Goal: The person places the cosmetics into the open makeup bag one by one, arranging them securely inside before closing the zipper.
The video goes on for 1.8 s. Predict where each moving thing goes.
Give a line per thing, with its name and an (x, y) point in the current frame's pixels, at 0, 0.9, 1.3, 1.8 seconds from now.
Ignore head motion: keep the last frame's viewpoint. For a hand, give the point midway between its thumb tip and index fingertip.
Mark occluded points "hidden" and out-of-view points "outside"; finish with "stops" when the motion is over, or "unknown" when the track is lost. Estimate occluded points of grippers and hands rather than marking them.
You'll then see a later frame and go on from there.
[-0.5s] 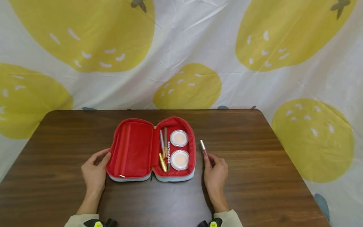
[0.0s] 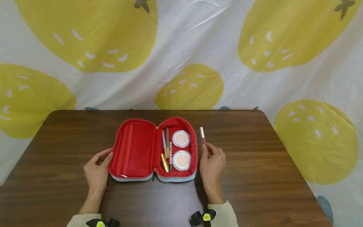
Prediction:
red lip gloss tube with silver cap: (204, 139) (181, 133) (176, 133) (172, 134)
right hand: (205, 143) (184, 135) (177, 134) (174, 136)

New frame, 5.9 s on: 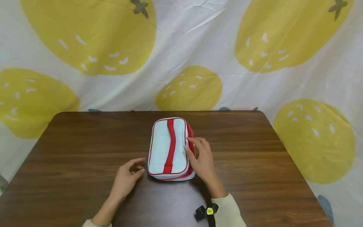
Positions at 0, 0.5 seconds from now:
left hand: (149, 161) (159, 169)
right hand: (188, 142) (178, 142)

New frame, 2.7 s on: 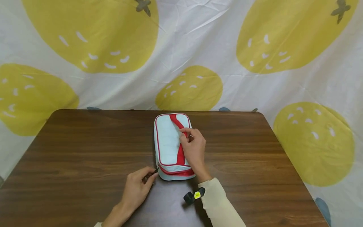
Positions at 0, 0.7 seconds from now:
left hand: (160, 171) (177, 182)

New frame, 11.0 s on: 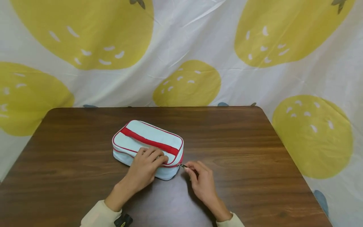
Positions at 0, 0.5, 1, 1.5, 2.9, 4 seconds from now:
light blue makeup bag with red trim and lining: (149, 149) (145, 151) (146, 150) (145, 149) (144, 153) (152, 142)
left hand: (167, 158) (158, 164) (171, 167) (174, 162) (163, 169) (167, 147)
right hand: (187, 164) (185, 166) (185, 164) (186, 165) (186, 153) (206, 145)

